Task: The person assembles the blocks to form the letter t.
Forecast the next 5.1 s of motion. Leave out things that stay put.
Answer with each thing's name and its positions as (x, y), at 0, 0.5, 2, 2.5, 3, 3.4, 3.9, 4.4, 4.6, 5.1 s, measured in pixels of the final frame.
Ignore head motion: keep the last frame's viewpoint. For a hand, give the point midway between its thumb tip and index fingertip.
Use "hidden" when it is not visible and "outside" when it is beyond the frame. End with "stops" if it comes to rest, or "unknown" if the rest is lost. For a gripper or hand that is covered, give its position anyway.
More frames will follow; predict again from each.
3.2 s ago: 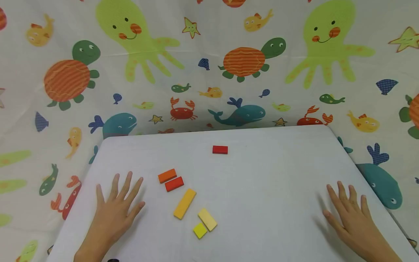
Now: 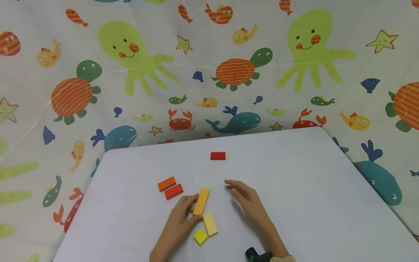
long yellow block: (202, 202) (208, 196) (217, 192) stops
left hand: (198, 207) (204, 201) (211, 196) stops
right hand: (225, 187) (224, 184) (215, 196) stops

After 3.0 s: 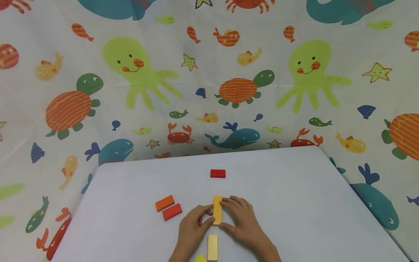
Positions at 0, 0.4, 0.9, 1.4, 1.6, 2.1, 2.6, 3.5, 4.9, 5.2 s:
left hand: (211, 214) (210, 215) (211, 215) (211, 213) (211, 213) (212, 212) (211, 213) (209, 212) (178, 210) (178, 210)

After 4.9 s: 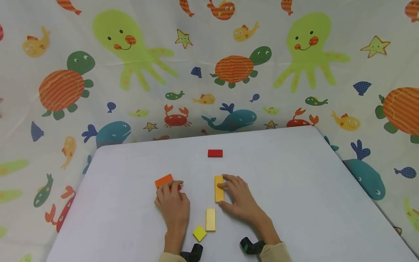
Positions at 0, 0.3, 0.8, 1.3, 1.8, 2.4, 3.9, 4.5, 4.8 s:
red block: (174, 188) (177, 187) (185, 182) (185, 176) (191, 178) (195, 178) (214, 172) (218, 171) (219, 172)
left hand: (176, 189) (176, 190) (183, 187) (183, 185) (185, 186) (189, 185) (207, 183) (210, 182) (211, 181)

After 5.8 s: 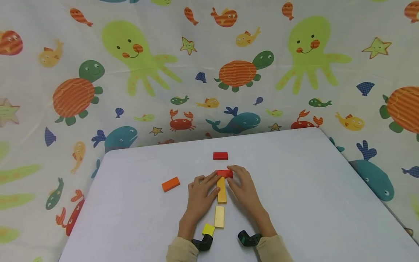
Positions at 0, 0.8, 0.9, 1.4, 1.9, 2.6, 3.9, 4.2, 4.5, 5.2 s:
left hand: (217, 183) (216, 182) (216, 182) (215, 182) (215, 183) (215, 183) (215, 183) (215, 183) (211, 180) (174, 177)
right hand: (224, 176) (219, 180) stops

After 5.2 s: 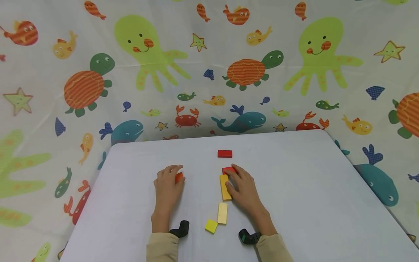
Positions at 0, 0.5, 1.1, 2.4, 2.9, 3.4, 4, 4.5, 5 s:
orange block: (176, 178) (176, 179) (186, 173) (215, 172) stops
left hand: (179, 173) (175, 178) (184, 173) (213, 173) stops

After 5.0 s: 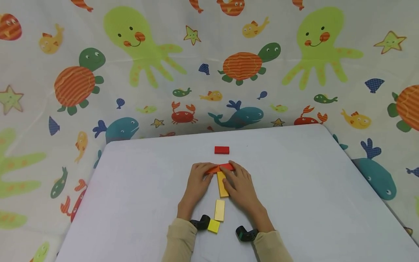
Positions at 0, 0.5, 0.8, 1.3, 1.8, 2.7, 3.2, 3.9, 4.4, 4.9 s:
left hand: (212, 170) (212, 170) (212, 170) (212, 170) (211, 170) (211, 170) (211, 170) (211, 170) (212, 169) (214, 154)

